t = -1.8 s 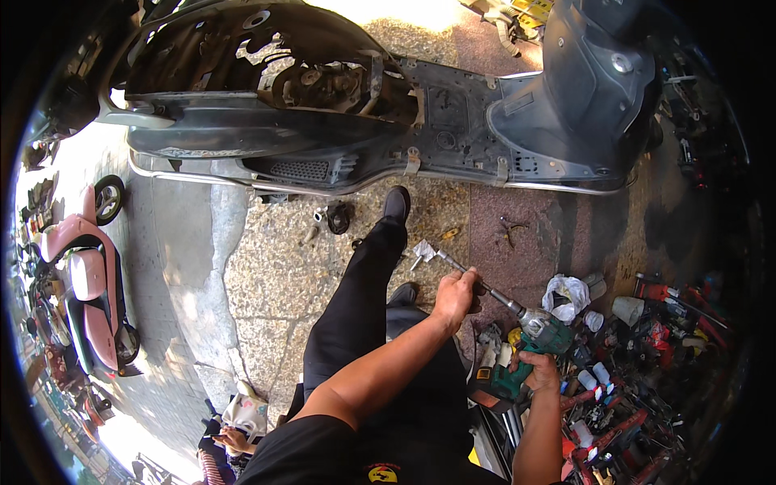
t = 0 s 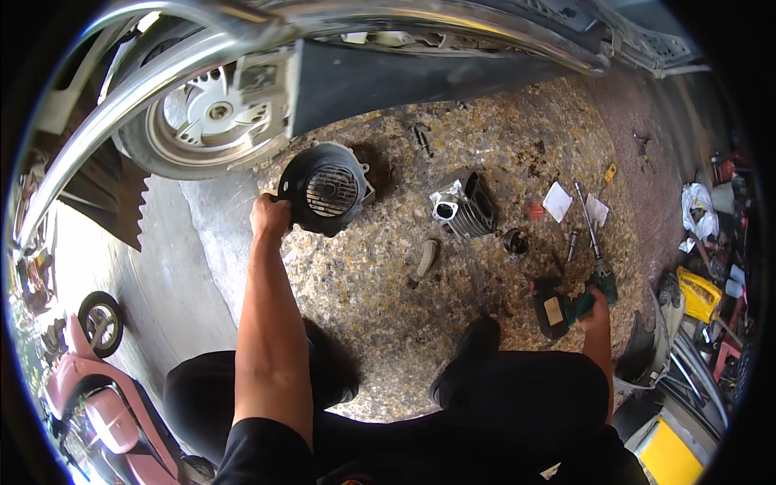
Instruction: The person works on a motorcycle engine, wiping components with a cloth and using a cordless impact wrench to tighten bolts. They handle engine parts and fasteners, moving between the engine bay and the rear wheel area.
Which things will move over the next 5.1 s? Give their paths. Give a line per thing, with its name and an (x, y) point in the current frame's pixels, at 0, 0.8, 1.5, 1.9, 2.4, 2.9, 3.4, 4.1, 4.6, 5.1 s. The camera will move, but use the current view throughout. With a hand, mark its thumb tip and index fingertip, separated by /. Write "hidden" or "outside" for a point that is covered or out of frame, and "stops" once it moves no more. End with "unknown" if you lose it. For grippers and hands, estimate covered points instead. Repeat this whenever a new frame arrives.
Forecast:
round plastic engine fan cover: (325, 189) (383, 143) (422, 124) (420, 111) (388, 103) (383, 115) (396, 59) (422, 38) (450, 28) (454, 38)
left hand: (284, 205)/(280, 204) (334, 158)/(342, 176) (350, 121)/(358, 147) (327, 101)/(324, 117) (305, 73)/(322, 79) (332, 52)/(336, 55) (377, 48)/(351, 35) (342, 14)/(338, 0) (347, 4)/(348, 1) (352, 13)/(355, 1)
right hand: (592, 286)/(588, 282) (428, 164)/(454, 109) (483, 117)/(478, 110) (494, 108)/(483, 108) (430, 115)/(452, 85) (469, 104)/(457, 91) (485, 95)/(456, 80) (481, 91)/(458, 83) (488, 85)/(467, 79) (475, 58)/(455, 55)

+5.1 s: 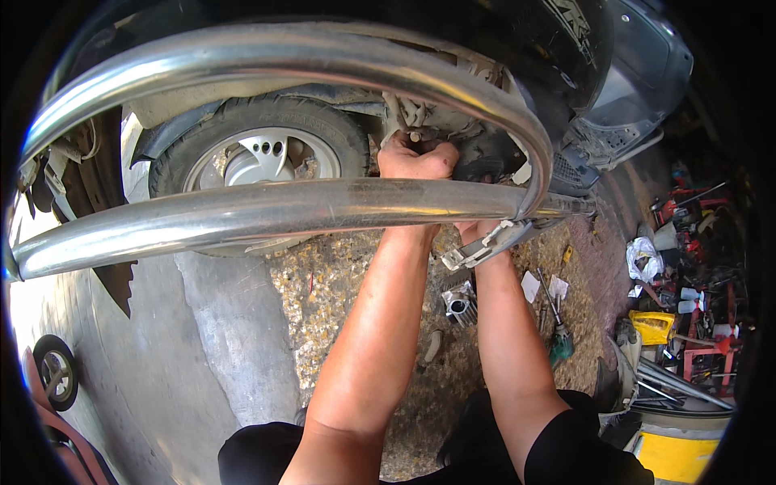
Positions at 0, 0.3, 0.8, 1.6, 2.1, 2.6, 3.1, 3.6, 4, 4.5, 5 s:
round plastic engine fan cover: (479, 164) (463, 178) (440, 171) (433, 178) (437, 162) (432, 171) (426, 181) (426, 178) (426, 174) (429, 176) (417, 178)
left hand: (447, 146)/(444, 131) (438, 155)/(433, 140) (416, 158)/(397, 142) (405, 151)/(393, 135) (405, 148)/(394, 129) (426, 144)/(424, 131) (422, 154)/(424, 147) (413, 144)/(412, 132) (415, 137)/(417, 122) (411, 137)/(413, 125) (404, 145)/(403, 131)
right hand: (491, 181)/(471, 175) (485, 180)/(472, 175) (466, 189)/(459, 180) (437, 198)/(463, 192) (443, 177)/(455, 159) (438, 162)/(444, 150) (434, 165)/(432, 161) (430, 168)/(437, 155) (431, 173)/(441, 161) (439, 177)/(467, 181) (435, 182)/(462, 172)

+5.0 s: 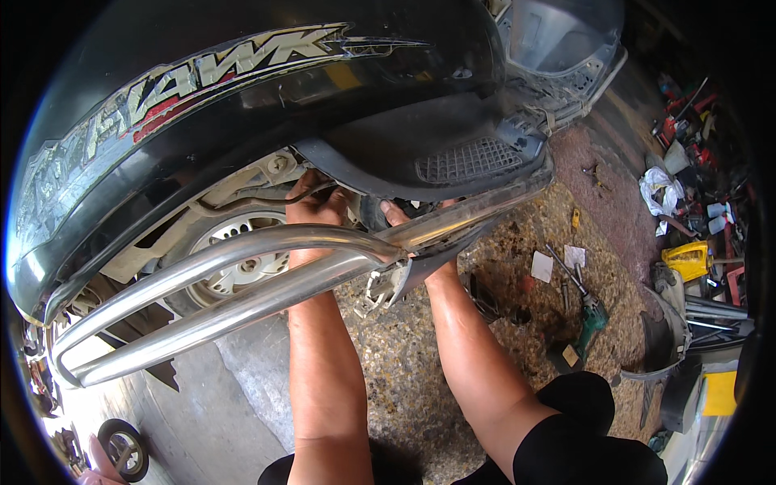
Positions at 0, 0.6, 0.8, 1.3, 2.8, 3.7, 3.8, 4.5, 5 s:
long thin metal socket bit: (557, 257) (557, 257) (557, 257) (557, 257) (557, 257) (549, 254) (546, 255) (543, 257) (538, 258)
left hand: (344, 189)/(339, 176) (335, 176)/(336, 176) (332, 175)/(331, 176) (343, 179)/(330, 177) (320, 190)/(301, 181) (278, 209)/(255, 201) (270, 215)/(246, 207) (253, 226)/(227, 217) (255, 225)/(226, 216)
right hand: (390, 210)/(415, 188) (385, 211)/(411, 178) (386, 212)/(406, 181) (389, 212)/(408, 187) (373, 210)/(394, 192) (555, 266)/(558, 260) (552, 266)/(554, 259) stops

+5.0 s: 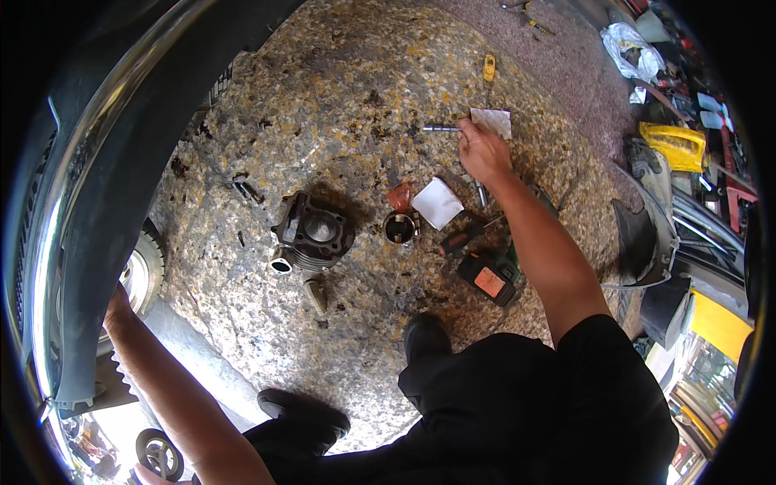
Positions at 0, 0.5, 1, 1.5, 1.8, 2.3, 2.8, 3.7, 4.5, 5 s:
green cordless impact wrench: (510, 249) (522, 227) (497, 309) (142, 460) (134, 457) (127, 427) (124, 406) (128, 384) (133, 381) (108, 367)
round plastic engine fan cover: hidden hidden (113, 209) (120, 192) (142, 179) (103, 194) (139, 165) hidden hidden (122, 195)
long black scooter side panel: (121, 182) (121, 182) (121, 182) (121, 182) (121, 182) (121, 182) (121, 182) (121, 182) (121, 182) (183, 243)
left hand: (84, 264)/(68, 271) (89, 247)/(67, 257) (108, 201)/(85, 212) (111, 196)/(88, 195) (104, 200)/(90, 196) (77, 231)/(61, 215) (99, 201)/(90, 193) (107, 202)/(90, 196) (88, 242)/(93, 228) (141, 317)/(82, 274)
right hand: (462, 139)/(460, 124) (523, 220)/(531, 214) (518, 251)/(507, 223) (289, 350)/(275, 312) (224, 359)/(216, 322) (172, 342)/(174, 343) (172, 310)/(173, 298) (180, 312)/(184, 292) (193, 299)/(192, 282) (177, 300)/(172, 276)

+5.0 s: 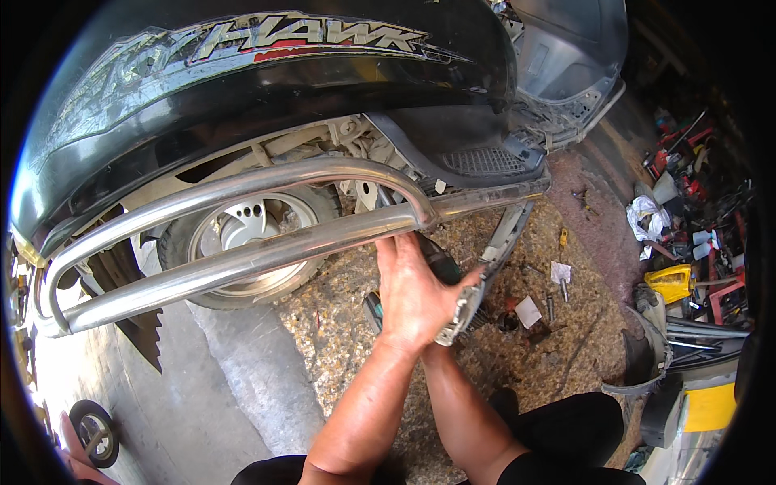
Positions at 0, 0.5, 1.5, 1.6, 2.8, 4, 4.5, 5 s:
green cordless impact wrench: (439, 269) (453, 272) (451, 279) (452, 279) (458, 277) (391, 243) (406, 244) (394, 253)
long black scooter side panel: (497, 249) (521, 256) (520, 253) (519, 253) (522, 257) (430, 268) (452, 266) (464, 264)
left hand: (469, 263)/(403, 209) (490, 282)/(439, 231) (388, 201)/(408, 203) (389, 201)/(408, 204) (391, 202)/(409, 197) (370, 190)/(359, 173) (450, 223)/(436, 209) (405, 232)/(398, 200)
right hand: (395, 293)/(407, 274) (414, 280)/(426, 257) (413, 289)/(424, 265) (413, 289)/(424, 264) (420, 276)/(428, 262) (398, 283)/(405, 273) (399, 276)/(400, 259) (390, 288)/(390, 275)

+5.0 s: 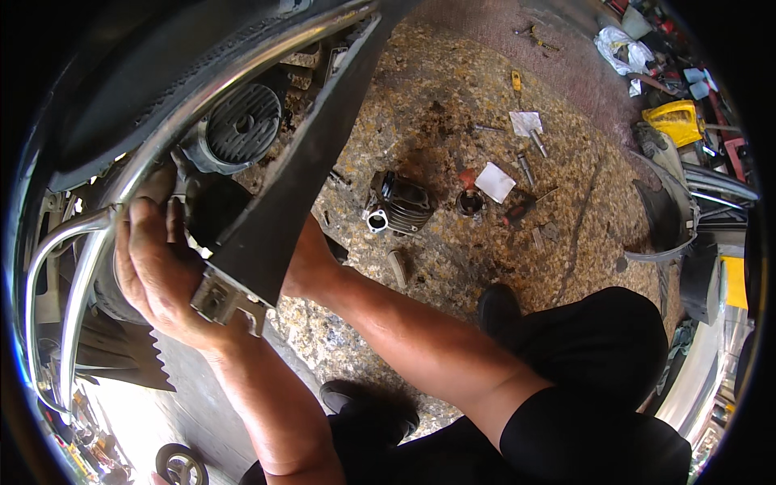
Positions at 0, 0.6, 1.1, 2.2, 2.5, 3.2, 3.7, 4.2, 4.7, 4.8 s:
green cordless impact wrench: (218, 209) (245, 275) (352, 259) (399, 210) (386, 197) (333, 172) (323, 191) (328, 182) stops
long black scooter side panel: (297, 176) (270, 95) stops
left hand: (126, 229)/(148, 180) (158, 188)/(169, 181) (246, 234)/(253, 230) (274, 129)/(286, 127) (263, 119)/(270, 115) (272, 117)/(286, 107) (278, 125)/(274, 94) (279, 124)/(273, 94) (276, 121)/(278, 98) (281, 120)/(280, 100)
right hand: (227, 249)/(230, 231) (230, 269)/(230, 235) (332, 283)/(324, 272) (372, 227)/(369, 220) (360, 216)/(361, 196) (324, 183)/(331, 175) (302, 216)/(311, 193) (303, 204)/(315, 180) (310, 204)/(316, 177) (309, 199)/(313, 177)

